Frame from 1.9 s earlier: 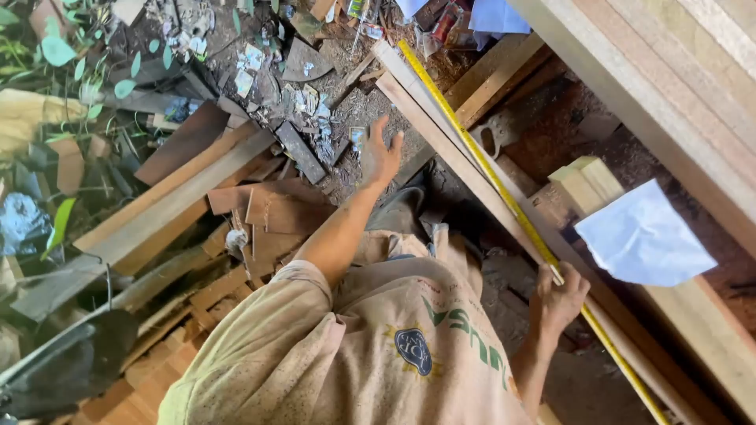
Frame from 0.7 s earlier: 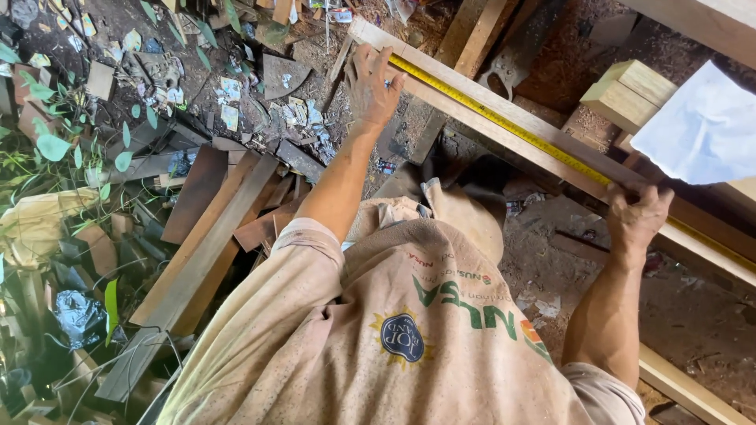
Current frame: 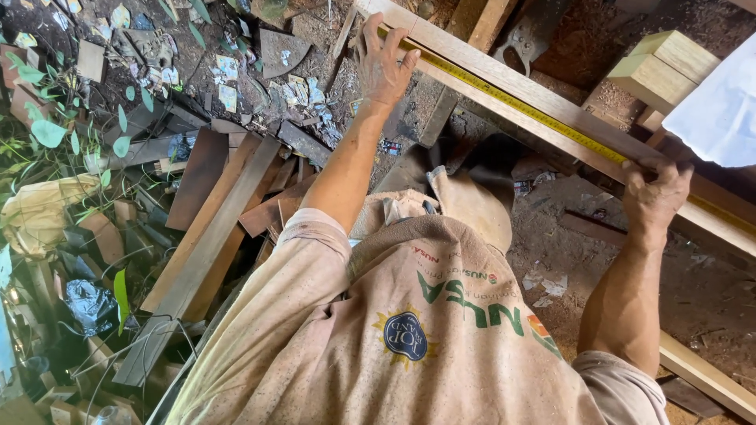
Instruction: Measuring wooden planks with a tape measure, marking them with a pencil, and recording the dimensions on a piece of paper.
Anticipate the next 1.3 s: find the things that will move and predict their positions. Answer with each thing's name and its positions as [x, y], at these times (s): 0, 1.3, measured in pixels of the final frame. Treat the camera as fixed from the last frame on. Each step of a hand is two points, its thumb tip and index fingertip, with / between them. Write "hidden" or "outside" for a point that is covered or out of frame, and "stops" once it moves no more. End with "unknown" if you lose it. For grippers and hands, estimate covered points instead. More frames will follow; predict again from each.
yellow measuring tape strip: [597, 148] [583, 139]

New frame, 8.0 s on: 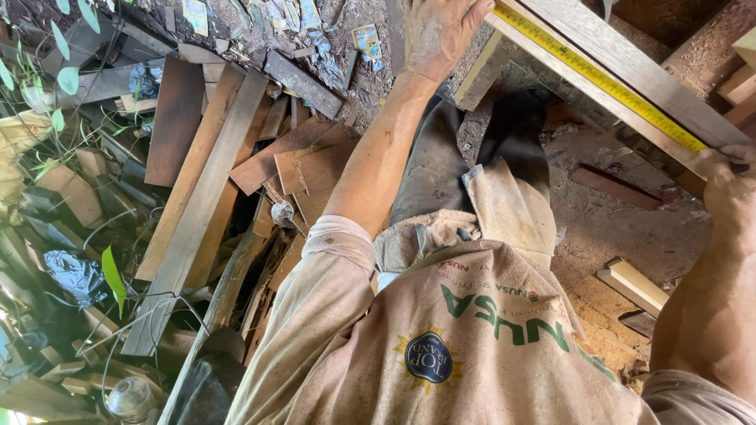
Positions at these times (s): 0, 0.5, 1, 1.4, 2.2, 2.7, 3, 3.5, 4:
yellow measuring tape strip: [650, 112] [653, 114] [658, 118] [721, 156] [746, 192] outside outside [754, 210] [731, 194]
right hand: [708, 152]/[721, 155] [711, 151]/[721, 152] [708, 156]/[707, 145] [708, 160]/[713, 159] outside outside outside outside outside

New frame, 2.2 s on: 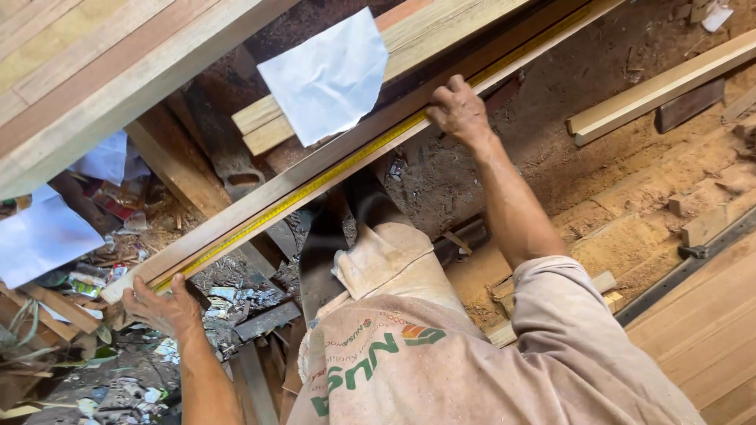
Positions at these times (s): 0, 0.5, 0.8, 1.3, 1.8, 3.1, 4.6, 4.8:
yellow measuring tape strip: [384, 141] [405, 126] [417, 108] [410, 132] [392, 142] [375, 147] [396, 152] [415, 143]
red-capped pen: hidden hidden hidden outside outside outside [675, 53] [661, 8]
left hand: [175, 273]/[136, 276] [176, 270]/[140, 272] [190, 259]/[163, 262] [473, 126]/[467, 109] [479, 101]/[470, 98] [469, 91]/[468, 78] [476, 96]/[469, 94] [479, 95]/[472, 94]
right hand: [432, 103]/[445, 106] [494, 65]/[514, 57] [530, 5]/[544, 31] [506, 81]/[517, 67] [499, 83]/[507, 66] outside [643, 70]/[636, 69] [629, 24]/[633, 19]

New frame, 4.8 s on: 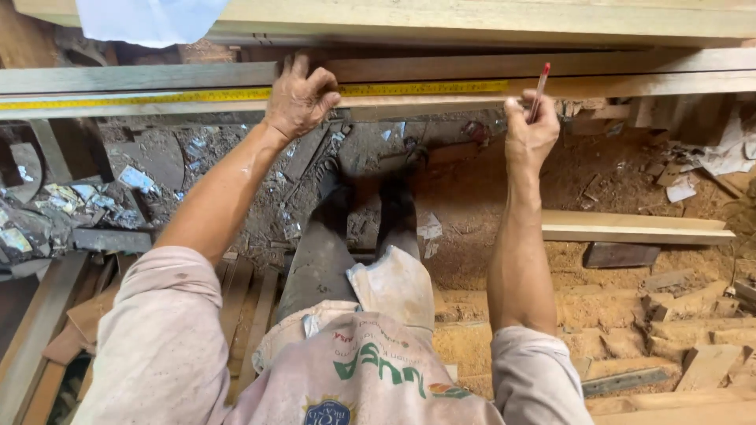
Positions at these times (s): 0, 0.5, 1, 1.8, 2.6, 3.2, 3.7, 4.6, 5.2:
yellow measuring tape strip: [230, 94] [253, 86] [248, 89] [266, 98] [329, 91] [368, 89] [378, 88] [387, 88] [387, 89]
red-capped pen: [539, 92] [517, 63] [532, 80] [506, 71] [578, 83] [536, 102] stops
left hand: [340, 89]/[331, 82] [345, 89]/[332, 80] [349, 90]/[341, 77] [472, 87]/[459, 81] [480, 83]/[464, 79] stops
right hand: [514, 97]/[522, 96] [506, 79]/[508, 75] [502, 77]/[516, 78] [501, 87]/[510, 93] [564, 77]/[533, 90] [504, 94]/[511, 93] stops

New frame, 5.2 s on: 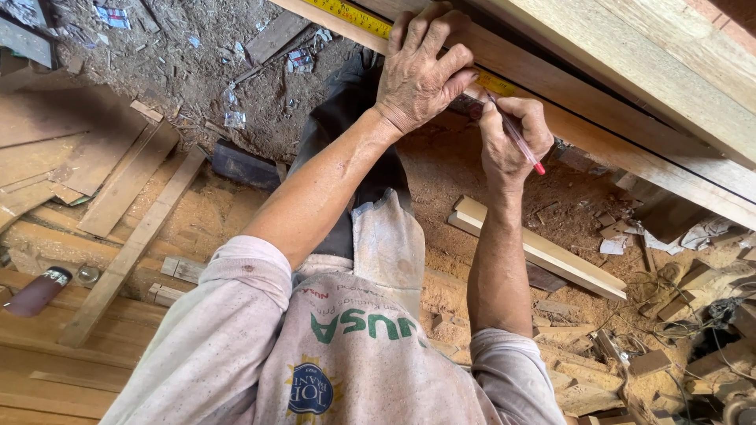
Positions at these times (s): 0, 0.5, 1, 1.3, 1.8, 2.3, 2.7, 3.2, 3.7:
yellow measuring tape strip: [360, 19] [363, 16] [182, 29] [109, 77] [74, 85] [397, 194] [641, 237] [700, 184] [666, 164]
red-capped pen: [517, 136] [526, 139] [456, 182] [450, 186] [442, 193] [705, 290] [654, 229] outside outside
left hand: [479, 68]/[462, 57] [482, 69]/[463, 57] [429, 165]/[410, 148] [338, 169]/[312, 159] [363, 188]/[328, 174] [405, 184]/[369, 187] [654, 234]/[631, 217] [501, 106]/[480, 67] [480, 69]/[476, 39]
right hand: [494, 104]/[500, 107] [501, 107]/[505, 111] [458, 173]/[456, 170] [438, 224]/[442, 207] [415, 212]/[414, 203] [675, 299]/[678, 287] [647, 237]/[651, 231] [751, 192]/[752, 204] [745, 182]/[740, 197]

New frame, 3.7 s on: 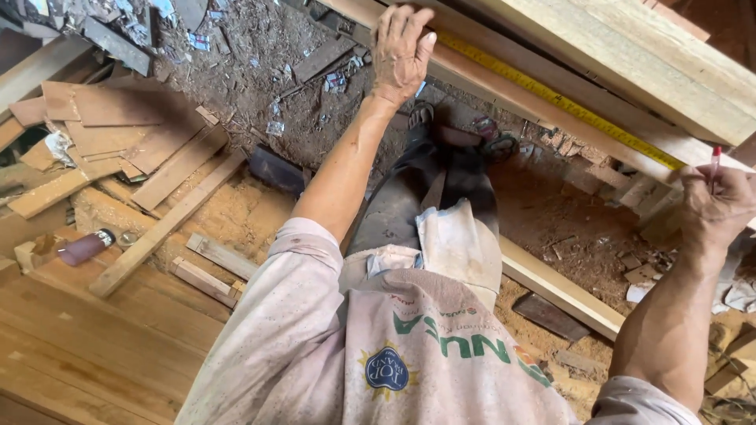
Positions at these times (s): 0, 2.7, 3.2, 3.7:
red-capped pen: [713, 169] [696, 141] [696, 141] hidden
right hand: [695, 157]/[694, 172] [670, 161]/[683, 153] [672, 152]/[681, 157] [671, 160]/[682, 160]

